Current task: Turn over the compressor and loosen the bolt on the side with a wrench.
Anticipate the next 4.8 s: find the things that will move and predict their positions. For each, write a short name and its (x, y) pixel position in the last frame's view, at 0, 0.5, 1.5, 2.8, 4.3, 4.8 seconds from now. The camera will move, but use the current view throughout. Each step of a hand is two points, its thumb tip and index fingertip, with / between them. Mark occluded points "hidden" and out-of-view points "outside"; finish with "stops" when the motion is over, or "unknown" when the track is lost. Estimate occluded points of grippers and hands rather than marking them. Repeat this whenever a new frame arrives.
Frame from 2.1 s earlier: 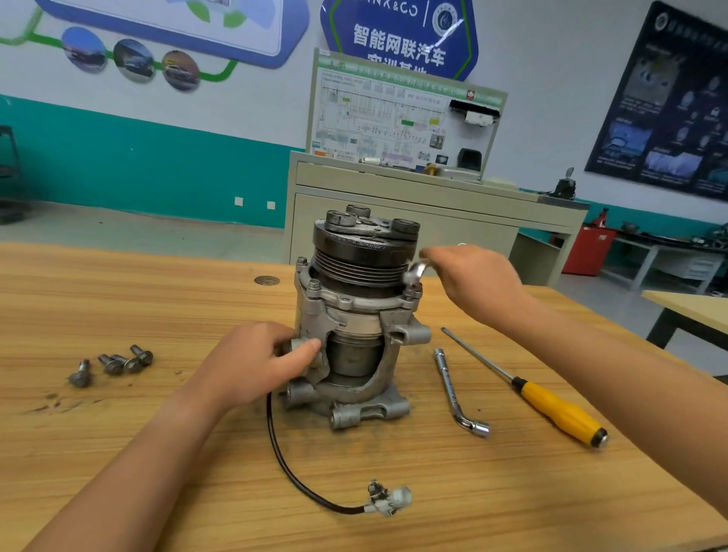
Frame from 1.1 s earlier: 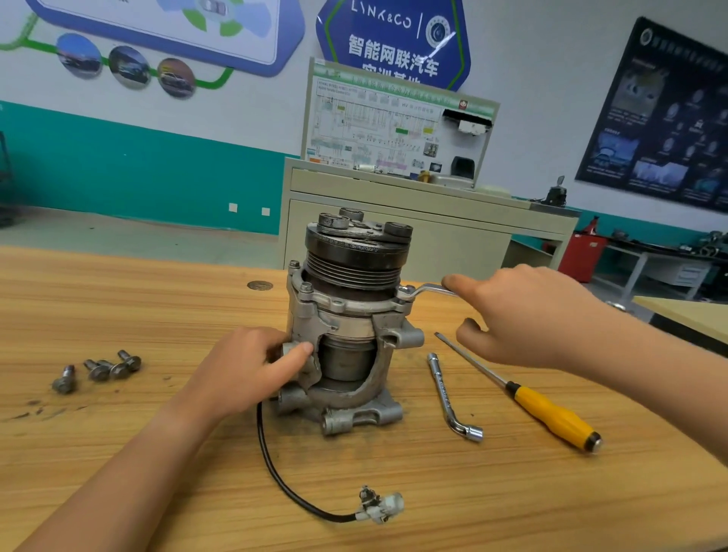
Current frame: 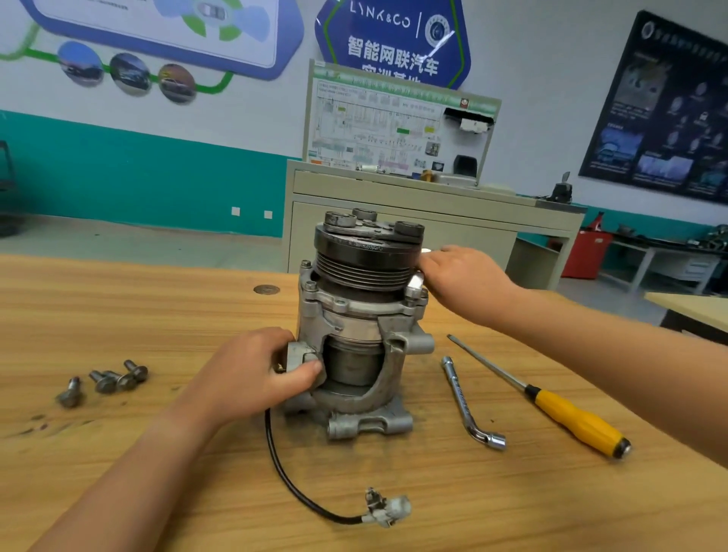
silver offset ring wrench: (417, 277) (463, 297) (460, 291) (474, 243) (466, 284) (432, 269)
left hand: (316, 367)/(294, 369) (324, 371)/(283, 378) (329, 376)/(282, 385) (327, 369)/(290, 381) (327, 371)/(293, 385) (326, 372)/(284, 385)
right hand: (423, 269)/(403, 253) (465, 307)/(448, 286) (505, 298)/(477, 288) (453, 255)/(451, 265) (501, 287)/(480, 274) (437, 267)/(427, 250)

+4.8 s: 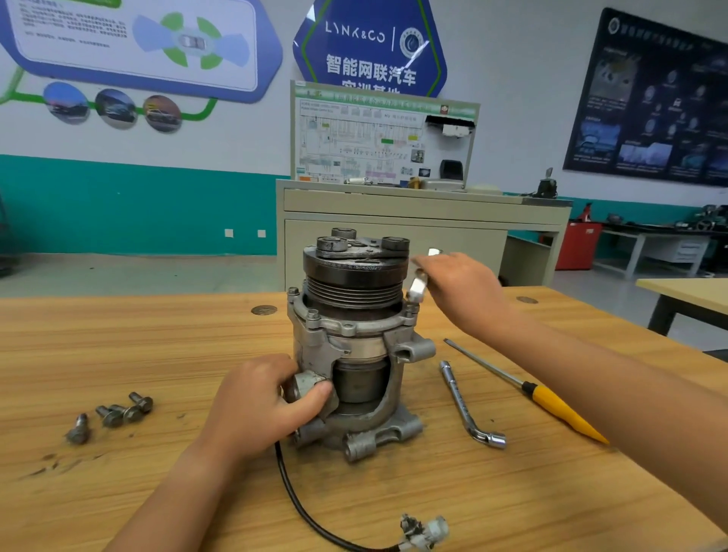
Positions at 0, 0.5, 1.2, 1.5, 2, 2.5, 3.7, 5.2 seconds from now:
silver offset ring wrench: (421, 278) (464, 302) (447, 307) (447, 302) (431, 276) (473, 258) (449, 302) (475, 257)
left hand: (325, 387)/(286, 404) (325, 384)/(290, 399) (324, 383)/(293, 396) (324, 384)/(294, 396) (325, 381)/(291, 400) (324, 381)/(297, 394) stops
right hand: (425, 276)/(414, 260) (493, 326)/(460, 265) (498, 324)/(451, 286) (469, 304)/(451, 287) (463, 268)/(444, 260) (454, 277)/(447, 264) (485, 309)/(470, 300) (456, 262)/(451, 272)

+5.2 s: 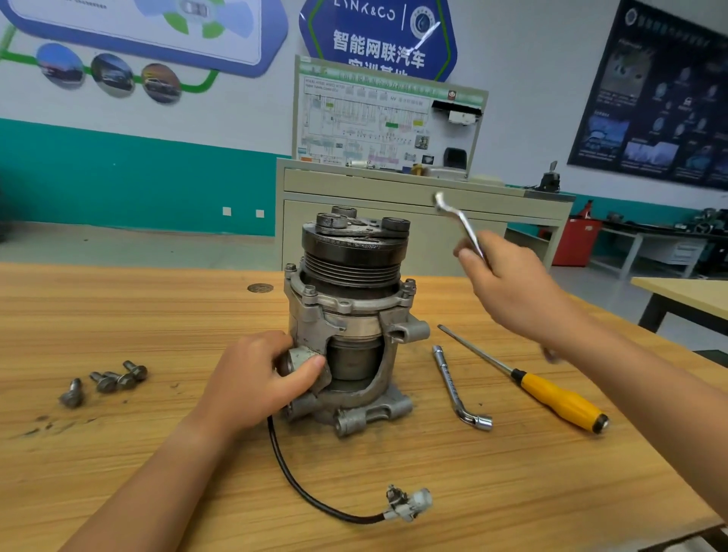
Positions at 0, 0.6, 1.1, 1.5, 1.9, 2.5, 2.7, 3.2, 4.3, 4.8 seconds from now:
silver offset ring wrench: (474, 241) (440, 285) (442, 273) (410, 274) (463, 252) (439, 284) (443, 282) (446, 277) (445, 273) (408, 267)
right hand: (455, 245)/(450, 256) (481, 293)/(464, 287) (478, 267)/(446, 256) (415, 261)/(389, 250) (469, 267)/(465, 249) (487, 299)/(455, 266) (468, 301)/(457, 274) (457, 291)/(444, 260) (472, 267)/(436, 245) (418, 257)/(407, 247)

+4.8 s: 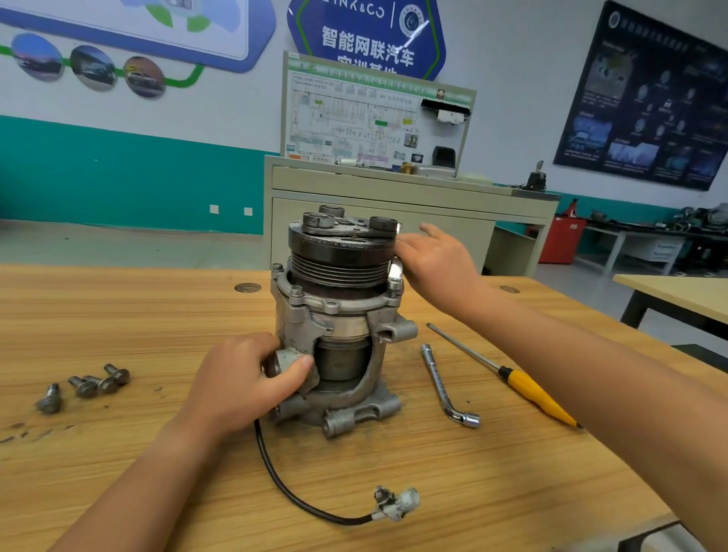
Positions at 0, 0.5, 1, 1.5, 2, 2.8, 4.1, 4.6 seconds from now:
silver offset ring wrench: (396, 266) (456, 281) (425, 283) (434, 277) (400, 266) (431, 287) (423, 243) (444, 284)
left hand: (307, 359)/(276, 370) (309, 367)/(269, 379) stops
right hand: (406, 256)/(395, 247) (452, 288)/(456, 295) (465, 292)/(438, 277) (456, 273)/(423, 251) (417, 271)/(397, 253) (470, 298)/(440, 276) (417, 244)/(411, 228) (469, 289)/(439, 259)

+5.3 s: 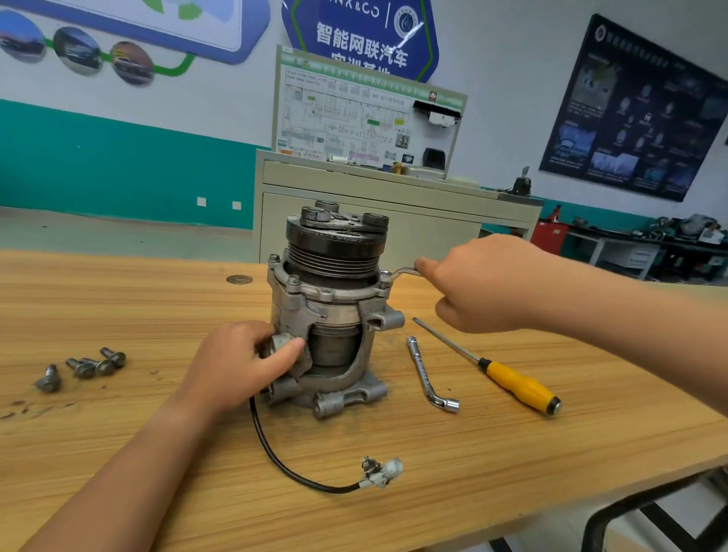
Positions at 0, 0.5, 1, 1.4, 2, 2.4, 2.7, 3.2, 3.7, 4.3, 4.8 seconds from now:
silver offset ring wrench: (409, 271) (394, 262) (451, 242) (421, 282) (412, 268) (383, 264) (429, 235) (413, 279) (399, 271) (436, 222) (392, 273)
left hand: (300, 342)/(266, 364) (299, 344)/(264, 365) (298, 343)/(264, 367) (298, 342)/(265, 365) (300, 341)/(266, 363) (297, 340)/(267, 360) (296, 341)/(267, 359) (280, 321)/(262, 343) (278, 313)/(266, 345) (276, 317)/(267, 345) (277, 319)/(265, 349)
right hand: (428, 283)/(411, 260) (431, 269)/(412, 261) (445, 266)/(440, 233) (444, 297)/(417, 270) (445, 264)/(416, 253) (404, 251)/(375, 239) (424, 254)/(417, 226) (431, 284)/(404, 260) (422, 273)/(390, 247) (428, 238)/(419, 207) (430, 289)/(408, 279)

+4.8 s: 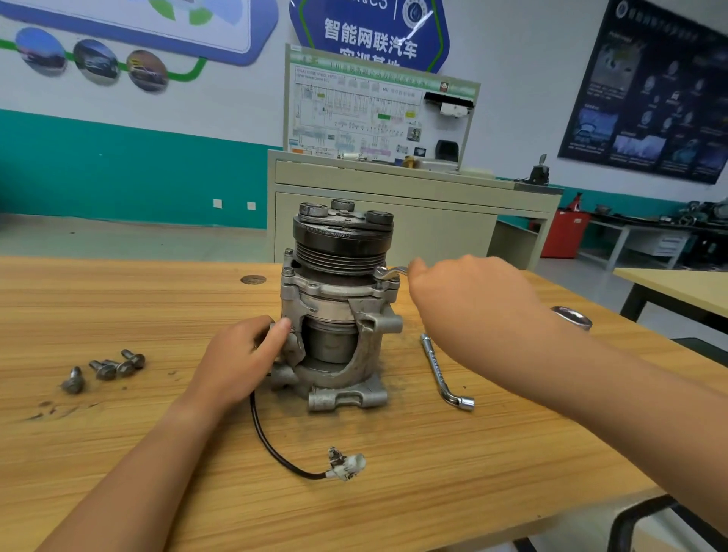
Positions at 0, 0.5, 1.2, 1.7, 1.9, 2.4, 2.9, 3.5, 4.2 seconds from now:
silver offset ring wrench: (402, 270) (403, 266) (410, 262) (448, 211) (434, 261) (396, 268) (406, 271) (391, 261) (412, 270)
right hand: (440, 286)/(418, 276) (430, 278)/(431, 277) (449, 259)/(416, 247) (436, 226)/(428, 196) (442, 271)/(430, 255) (440, 271)/(421, 270) (430, 280)/(415, 263) (430, 259)/(412, 256) (444, 277)/(425, 267)

